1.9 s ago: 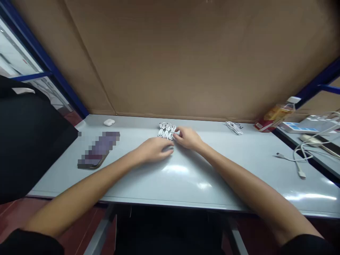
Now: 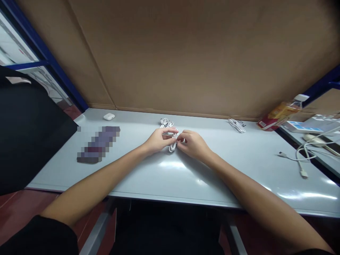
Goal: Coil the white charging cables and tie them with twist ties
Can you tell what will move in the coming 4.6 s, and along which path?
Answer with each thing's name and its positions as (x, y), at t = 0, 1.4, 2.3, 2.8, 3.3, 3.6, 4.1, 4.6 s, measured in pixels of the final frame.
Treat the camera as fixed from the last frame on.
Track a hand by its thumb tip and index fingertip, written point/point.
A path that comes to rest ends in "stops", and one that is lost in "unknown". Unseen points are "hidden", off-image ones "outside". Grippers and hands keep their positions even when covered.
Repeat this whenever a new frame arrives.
white charging cable: (173, 142) (178, 134) (167, 134) (166, 132) (185, 145) (180, 146) (215, 154) (224, 153)
white charging cable: (169, 125) (169, 125) (169, 125) (169, 125) (169, 125) (169, 125) (171, 127) (174, 130)
black twist tie: hidden (179, 134) (182, 132) (182, 134) (205, 130) stops
left hand: (180, 141)/(180, 132) (176, 134)/(176, 124) (168, 129)/(173, 122) (176, 129)/(174, 127) (182, 144)/(183, 129) (172, 136)/(179, 128) (170, 134)/(169, 129) (174, 139)/(174, 139)
right hand: (179, 141)/(180, 146) (181, 138)/(187, 144) (188, 134)/(188, 138) (189, 135)/(188, 139) (206, 126)/(208, 131) (178, 147)/(179, 143) (204, 147)/(209, 145) (205, 149)/(201, 143)

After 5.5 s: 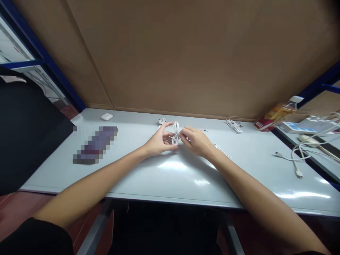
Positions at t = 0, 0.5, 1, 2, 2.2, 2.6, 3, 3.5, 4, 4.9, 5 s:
white charging cable: (176, 134) (174, 140) (172, 138) (184, 146) (184, 146) (184, 146) (184, 146) (184, 146) (203, 153) (214, 154) (214, 154)
white charging cable: (162, 123) (162, 123) (162, 123) (162, 123) (162, 123) (162, 123) (162, 123) (162, 123) (162, 127) (171, 138) (172, 137)
black twist tie: (177, 135) (175, 137) (174, 140) (179, 133) (179, 132) (178, 132) (201, 122) (203, 130) stops
black twist tie: hidden hidden hidden hidden hidden hidden hidden hidden (162, 127) (177, 136) (177, 137)
left hand: (178, 147)/(174, 124) (171, 140)/(177, 136) (172, 127)/(176, 131) (181, 140)/(180, 139) (180, 138)/(179, 141) (175, 137)/(176, 138) (175, 142)/(178, 141) (174, 144)/(179, 142) (164, 134)/(166, 131) (177, 142)/(178, 137) (178, 140)/(178, 132)
right hand: (181, 136)/(183, 142) (178, 140)/(183, 146) (177, 137)/(179, 144) (182, 130)/(180, 136) (184, 127)/(182, 133) (186, 131)/(185, 137) (208, 121)/(207, 125) (200, 126)/(201, 129) (196, 149)/(195, 147) (180, 138)/(180, 143) (178, 137)/(180, 143)

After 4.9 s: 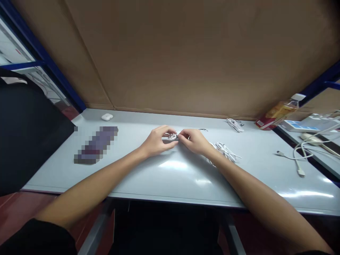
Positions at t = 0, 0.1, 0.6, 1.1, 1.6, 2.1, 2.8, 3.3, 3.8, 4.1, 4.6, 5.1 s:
white charging cable: (171, 137) (171, 136) (174, 136) (174, 136) (173, 133) (176, 133) (177, 131) (179, 143) (179, 143) (181, 144) (185, 146) (191, 150)
black twist tie: (177, 135) (177, 136) hidden hidden hidden (177, 135) (175, 134) (178, 131) (198, 120) (203, 124) (200, 128) hidden
left hand: (177, 141)/(177, 136) (177, 139)/(178, 131) (176, 131)/(174, 140) (176, 135)/(171, 142) (176, 128)/(176, 134) (177, 131)/(179, 134) (174, 127)/(173, 131) (173, 132)/(171, 134) (174, 134)/(173, 133) (177, 142)/(177, 141) (182, 151)/(182, 149) (187, 164)/(194, 156)
right hand: (179, 137)/(180, 142) (178, 136)/(180, 142) (177, 133)/(176, 138) (180, 134)/(175, 137) (179, 132)/(180, 139) (178, 135)/(181, 140) (178, 135)/(181, 143) (184, 128)/(187, 136) (199, 123)/(202, 129) (206, 128)/(207, 132) (204, 127)/(205, 131) (193, 134)/(195, 136)

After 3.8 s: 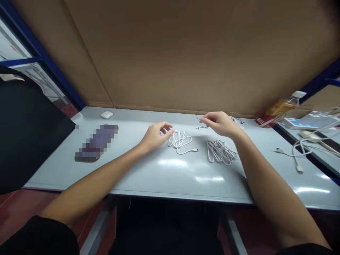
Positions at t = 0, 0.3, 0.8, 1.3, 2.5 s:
white charging cable: (180, 141) (182, 141) (186, 143) (193, 147) (198, 152)
black twist tie: (199, 118) (203, 121) (200, 125) hidden (203, 126)
left hand: (175, 131)/(174, 131) (178, 140)/(178, 138) (183, 148)/(183, 146) (188, 161)/(195, 154) (175, 139)/(174, 146)
right hand: (200, 120)/(202, 126) (207, 125)/(208, 129) (205, 125)/(205, 128) (194, 131)/(195, 133) (189, 146)/(186, 148)

